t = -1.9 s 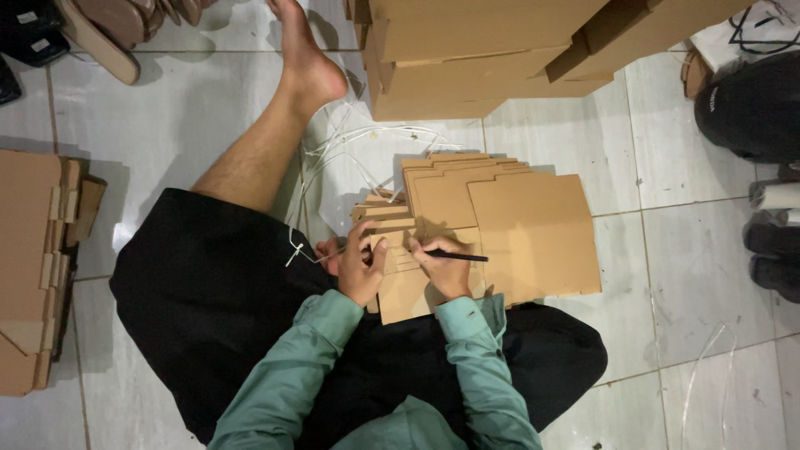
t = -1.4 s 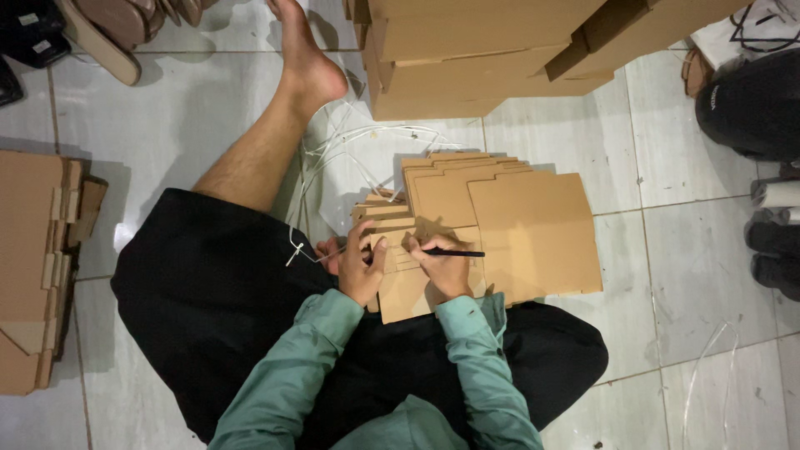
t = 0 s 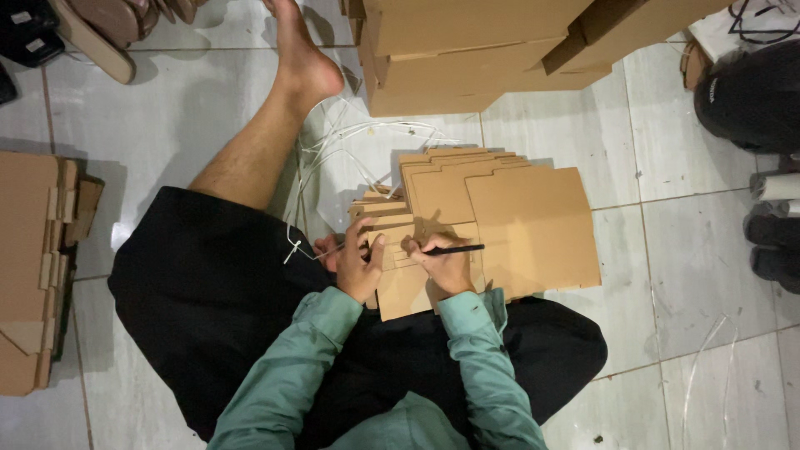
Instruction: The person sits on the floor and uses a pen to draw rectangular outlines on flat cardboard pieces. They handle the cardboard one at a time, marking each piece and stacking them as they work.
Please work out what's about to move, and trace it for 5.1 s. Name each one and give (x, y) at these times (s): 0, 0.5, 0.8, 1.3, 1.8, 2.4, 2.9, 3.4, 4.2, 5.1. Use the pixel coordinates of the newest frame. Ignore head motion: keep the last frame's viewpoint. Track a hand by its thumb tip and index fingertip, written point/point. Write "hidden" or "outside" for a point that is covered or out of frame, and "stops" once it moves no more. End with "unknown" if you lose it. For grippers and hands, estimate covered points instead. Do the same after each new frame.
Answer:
black pen: (454, 250) (453, 249) (453, 251) (477, 253) (453, 248) (448, 249) (450, 247) (448, 246) (451, 253) (451, 252)
flat brown cardboard box blank: (519, 233) (519, 233) (519, 233) (558, 243) stops
flat brown cardboard box blank: (441, 214) (443, 213) (443, 214) (487, 227) (489, 220) stops
left hand: (382, 239)/(368, 217) (383, 239)/(368, 217) (382, 241)/(368, 217) (422, 260)/(382, 216) (378, 248)/(361, 226) (385, 248)/(381, 228) stops
right hand: (408, 244)/(425, 255) (410, 244)/(424, 256) (415, 243)/(429, 254) (431, 235)/(442, 249) (408, 232)/(420, 247) (406, 237)/(418, 246) (407, 235)/(418, 248) (408, 236)/(423, 246) (407, 245)/(419, 253) (410, 246)/(421, 253)

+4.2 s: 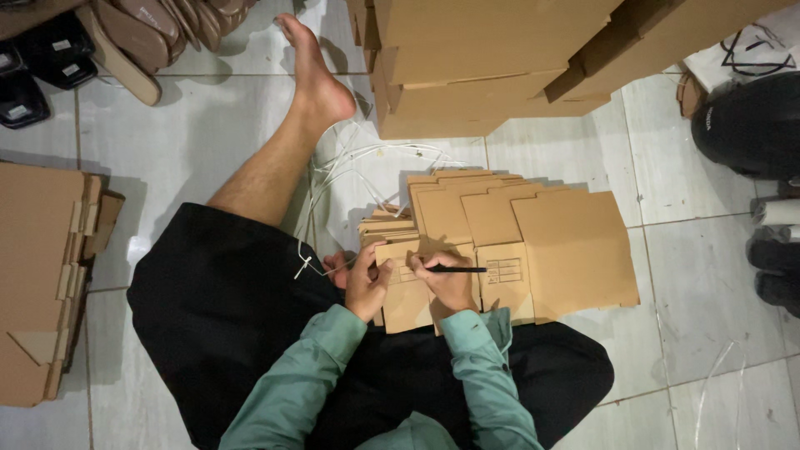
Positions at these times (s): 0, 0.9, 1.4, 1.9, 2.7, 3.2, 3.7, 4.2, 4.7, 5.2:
black pen: (456, 269) (456, 268) (458, 267) (495, 263) (457, 260) stops
flat brown cardboard box blank: (562, 254) (562, 254) (562, 254) (581, 248) (588, 244) stops
flat brown cardboard box blank: (495, 235) (495, 235) (495, 235) (521, 232) stops
flat brown cardboard box blank: (441, 230) (441, 229) (440, 228) (477, 231) stops
left hand: (391, 263)/(386, 243) (391, 262)/(385, 242) (390, 261)/(385, 241) (422, 285)/(409, 240) (393, 273)/(372, 239) (394, 270)/(385, 245) (395, 270)/(385, 243) (396, 271)/(386, 244) (393, 264)/(388, 244) (390, 261)/(386, 244)
right hand: (414, 260)/(425, 268) (417, 262)/(427, 269) (416, 257)/(427, 267) (453, 245)/(464, 259) (411, 245)/(422, 259) (406, 248)/(415, 258) (407, 248)/(419, 258) stops

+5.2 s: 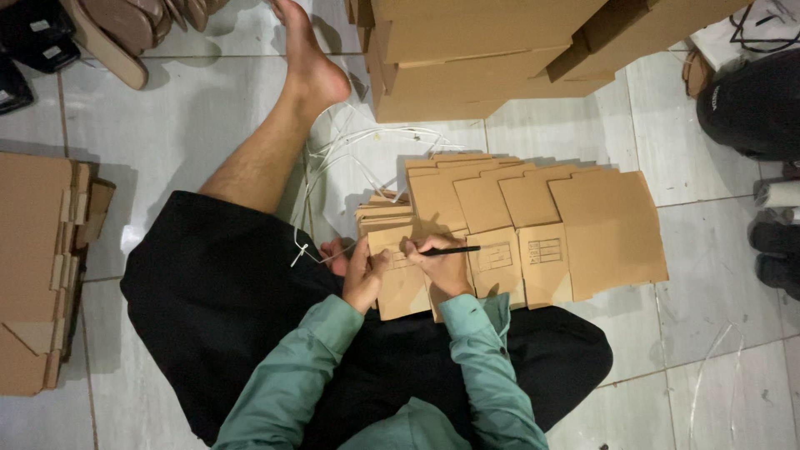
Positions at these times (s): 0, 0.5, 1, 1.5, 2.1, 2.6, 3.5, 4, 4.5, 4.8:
black pen: (450, 250) (455, 247) (449, 249) (470, 248) (447, 244) (437, 246) stops
flat brown cardboard box blank: (595, 234) (595, 234) (595, 234) (615, 235) stops
flat brown cardboard box blank: (530, 220) (530, 220) (530, 220) (560, 221) stops
flat brown cardboard box blank: (482, 221) (482, 221) (482, 221) (521, 222) stops
flat brown cardboard box blank: (436, 216) (437, 214) (435, 214) (477, 223) stops
left hand: (388, 251)/(384, 233) (387, 252)/(382, 232) (387, 251)/(380, 229) (426, 274)/(392, 230) (374, 251)/(355, 233) (383, 256)/(373, 231) stops
right hand: (409, 244)/(421, 252) (408, 243)/(423, 253) (408, 242)/(423, 252) (427, 232)/(437, 245) (402, 232)/(415, 245) (396, 235)/(406, 243) (400, 236)/(410, 245) (397, 243)/(410, 250) stops

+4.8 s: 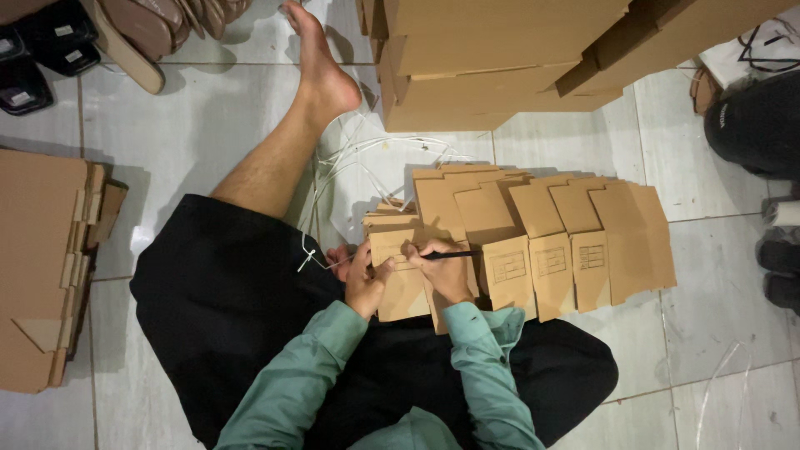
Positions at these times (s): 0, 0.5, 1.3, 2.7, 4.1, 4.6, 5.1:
black pen: (450, 255) (451, 253) (573, 316) (563, 255) (665, 314) (548, 266) (591, 269)
flat brown cardboard box blank: (625, 244) (625, 244) (625, 244) (491, 245) (624, 275) (636, 278) (636, 278)
left hand: (392, 261)/(382, 237) (391, 261)/(378, 235) (393, 256)/(384, 234) (410, 268)/(383, 233) (304, 21)/(360, 17) (302, 17)/(341, 21) (309, 15)/(388, 18)
right hand: (409, 249)/(422, 259) (409, 250)/(421, 258) (564, 290)/(537, 279) (550, 251)/(569, 239) (690, 299)/(667, 304) (554, 242)/(531, 226) (601, 245)/(582, 230)

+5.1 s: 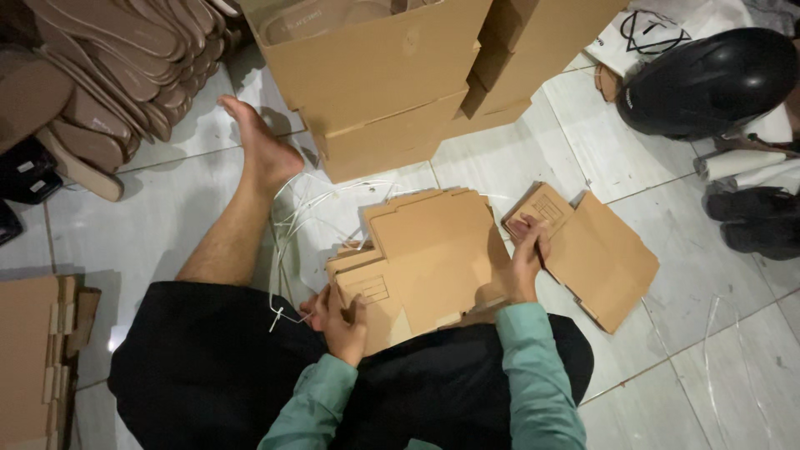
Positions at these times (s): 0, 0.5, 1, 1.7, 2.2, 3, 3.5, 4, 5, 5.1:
black pen: (536, 246) (448, 264) (445, 281) (426, 266) (423, 267) (422, 265) (421, 265) (429, 262) (426, 262) (421, 264)
left hand: (219, 96)/(293, 82) (303, 156)/(213, 70) (250, 111)/(222, 89) (352, 276)/(340, 260) (375, 280)/(348, 258) stops
right hand: (536, 222)/(519, 214) (414, 262)/(407, 258) (406, 275)/(412, 271) (386, 262)/(395, 270) (384, 260)/(396, 266) (382, 261)/(391, 266) (384, 259)/(394, 265) (386, 259)/(399, 268) (386, 264)/(398, 271) (384, 265)/(397, 270)

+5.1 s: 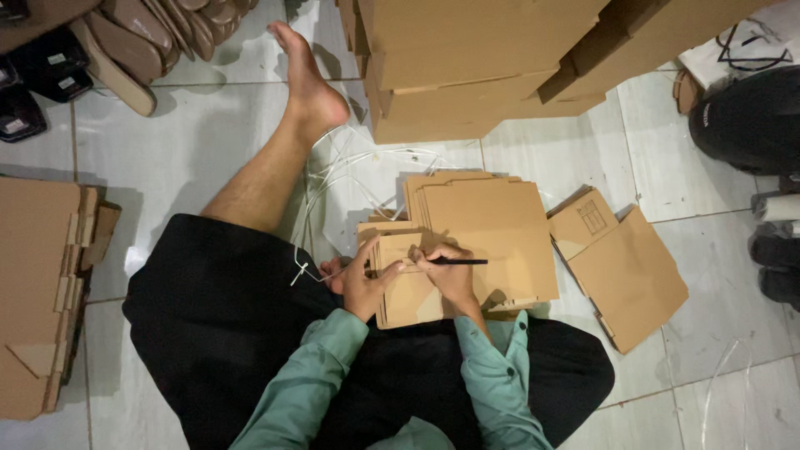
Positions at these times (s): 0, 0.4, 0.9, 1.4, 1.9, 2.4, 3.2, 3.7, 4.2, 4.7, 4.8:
black pen: (456, 261) (459, 260) (458, 261) (474, 258) (471, 271) (548, 245) (547, 257) (546, 256) (632, 235) (622, 249) (595, 242)
flat brown cardboard box blank: (475, 250) (475, 250) (475, 250) (475, 250) (496, 249) (488, 250) (466, 251) (480, 248) (557, 180) (551, 258) (527, 242)
left hand: (402, 266)/(380, 237) (402, 266)/(380, 236) (403, 265)/(380, 235) (383, 257)/(380, 236) (409, 267)/(393, 240) (396, 262)/(387, 236) (369, 253)/(365, 234) stops
right hand: (418, 254)/(429, 262) (421, 250)/(432, 260) (419, 252)/(432, 262) (430, 245)/(442, 259) (427, 259)/(438, 270) (553, 239)/(561, 241) (539, 255)/(556, 244) (543, 263)/(547, 260) (606, 233)/(602, 238) (617, 249)/(612, 242) (595, 250)/(592, 244)

